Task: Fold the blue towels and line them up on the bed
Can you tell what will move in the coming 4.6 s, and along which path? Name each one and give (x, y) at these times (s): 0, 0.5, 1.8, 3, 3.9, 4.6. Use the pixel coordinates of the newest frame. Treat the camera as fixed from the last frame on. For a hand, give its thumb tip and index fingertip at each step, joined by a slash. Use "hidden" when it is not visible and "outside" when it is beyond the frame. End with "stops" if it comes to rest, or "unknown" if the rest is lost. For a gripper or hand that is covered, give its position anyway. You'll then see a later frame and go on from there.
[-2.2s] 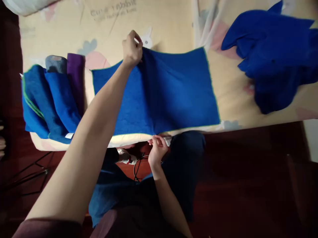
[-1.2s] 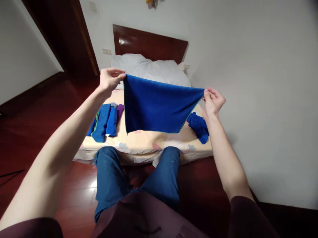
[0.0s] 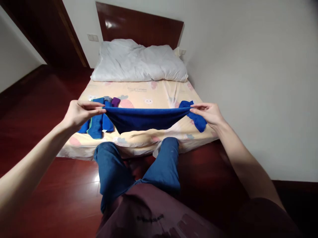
left hand: (107, 113)/(104, 106) (123, 104)/(119, 101) (122, 136)/(122, 135) (123, 130)/(122, 132) (125, 118)/(123, 119) (132, 139)/(133, 133)
right hand: (189, 111)/(192, 107) (178, 104)/(182, 103) (164, 134)/(164, 135) (165, 133)/(166, 136) (165, 133)/(167, 137) (161, 136)/(158, 133)

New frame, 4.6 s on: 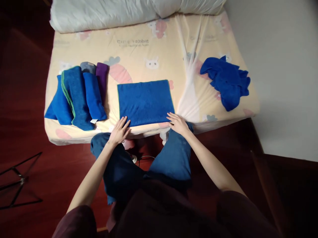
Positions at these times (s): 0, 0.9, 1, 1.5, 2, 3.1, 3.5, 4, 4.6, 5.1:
blue towel with green trim: (146, 102) (144, 105) (144, 108) (144, 107) (144, 106) (144, 105) (144, 107) (144, 113) stops
left hand: (130, 130)/(131, 120) (120, 129)/(125, 124) (118, 131)/(124, 126) (117, 125)/(121, 123) (118, 121)/(117, 122) (122, 126)/(126, 117) (119, 127)/(126, 118) (116, 127)/(120, 124) (115, 123)/(114, 127) (116, 124)/(115, 127)
right hand: (169, 121)/(165, 117) (174, 120)/(169, 119) (175, 122)/(170, 120) (175, 118)/(173, 119) (174, 115)/(174, 117) (171, 121)/(165, 112) (172, 120)/(166, 114) (176, 124)/(169, 119) (173, 117)/(174, 122) (174, 118)/(174, 123)

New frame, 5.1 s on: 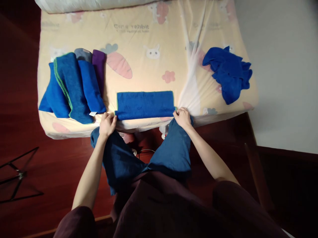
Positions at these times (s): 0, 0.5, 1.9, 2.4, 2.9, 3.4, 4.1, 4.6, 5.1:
blue towel with green trim: (146, 106) (147, 106) (144, 111) (144, 112) (145, 111) (146, 116) (145, 111) stops
left hand: (116, 116)/(115, 120) (123, 123)/(125, 114) (115, 118)/(113, 120) (115, 117)/(113, 117) (122, 123)/(125, 113) (118, 124)/(125, 116) (117, 111)/(114, 107) (117, 110)/(116, 107) (142, 117)/(141, 107)
right hand: (175, 111)/(175, 116) (171, 117)/(168, 110) (173, 112)/(174, 108) (173, 114)/(175, 108) (170, 118)/(165, 109) (172, 120)/(166, 114) (172, 110)/(174, 105) (171, 110)/(173, 106) (152, 119)/(149, 107)

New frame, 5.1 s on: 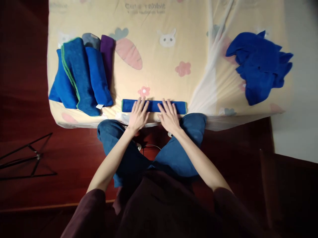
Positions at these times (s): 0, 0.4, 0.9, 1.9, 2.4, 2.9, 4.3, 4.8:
blue towel with green trim: (155, 106) (155, 106) (153, 107) (135, 87) (97, 79) (88, 80) (89, 89) (89, 89)
plain blue towel with white tag: (260, 65) (260, 65) (260, 65) (260, 65) (260, 65) (260, 65) (260, 65) (266, 56)
left hand: (149, 113)/(150, 102) (132, 118)/(127, 106) (133, 111)/(134, 114) (108, 81)/(106, 83) (8, 77)/(19, 70) (9, 67)/outside unknown
right hand: (160, 116)/(158, 102) (170, 121)/(167, 110) (177, 109)/(174, 102) (160, 112)/(160, 110) (109, 115)/(109, 114) (112, 117)/(111, 110) (254, 85)/(256, 76) (264, 66)/(269, 60)

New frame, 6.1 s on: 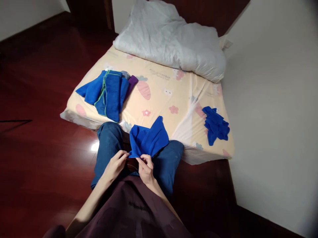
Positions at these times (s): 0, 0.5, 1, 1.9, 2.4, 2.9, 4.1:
plain blue towel with white tag: (148, 139) (111, 152) (92, 155) (174, 126) (176, 127) (173, 129) (171, 115)
left hand: (125, 156)/(130, 155) (62, 164)/(66, 156) (68, 151)/(67, 140) (113, 84)/(116, 85) (113, 102)/(113, 102) (132, 83)/(130, 85) (129, 114)/(128, 115)
right hand: (141, 161)/(135, 158) (144, 160)/(139, 157) (160, 159)/(156, 157) (253, 141)/(249, 136) (242, 160)/(241, 158) (239, 132)/(237, 130) (203, 141)/(201, 139)

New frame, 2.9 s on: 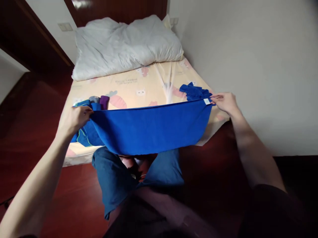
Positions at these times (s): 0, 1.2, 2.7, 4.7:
plain blue towel with white tag: (152, 128) (151, 114) (149, 118) (149, 118)
left hand: (91, 111)/(92, 112) (112, 135)/(112, 135) (126, 118)/(122, 113) (144, 176)/(145, 173)
right hand: (211, 98)/(210, 97) (192, 121)/(190, 119) (174, 107)/(177, 102) (150, 135)/(152, 128)

